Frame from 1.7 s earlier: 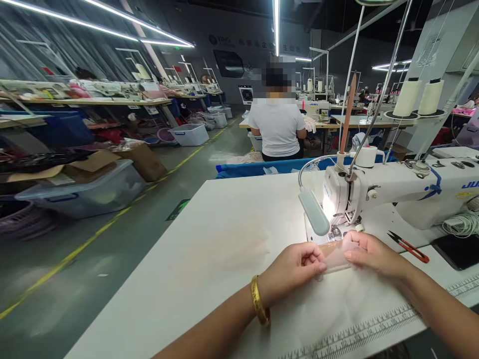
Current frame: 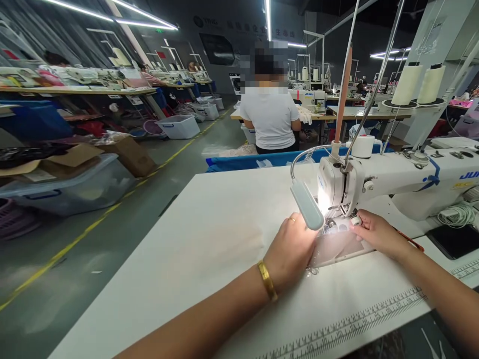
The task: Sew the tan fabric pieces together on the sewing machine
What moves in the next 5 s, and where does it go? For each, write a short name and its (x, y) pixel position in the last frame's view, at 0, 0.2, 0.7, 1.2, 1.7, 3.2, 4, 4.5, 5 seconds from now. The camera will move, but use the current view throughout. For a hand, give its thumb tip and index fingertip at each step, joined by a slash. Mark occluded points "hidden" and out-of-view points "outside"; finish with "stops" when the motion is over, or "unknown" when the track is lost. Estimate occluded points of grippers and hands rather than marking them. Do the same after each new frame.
sheer pale tan fabric piece: (335, 245) (342, 241) (329, 246) (314, 252) (314, 251) (317, 255) (319, 255) (322, 260) (317, 257)
left hand: (313, 243)/(318, 245) (323, 273)/(326, 266) unknown
right hand: (349, 229)/(355, 230) (356, 241)/(355, 232) (347, 258)/(341, 240) (337, 302)/(327, 297) (347, 285)/(344, 292) (333, 295)/(333, 306) (335, 291)/(334, 304) (332, 296)/(338, 309) (332, 292)/(336, 306)

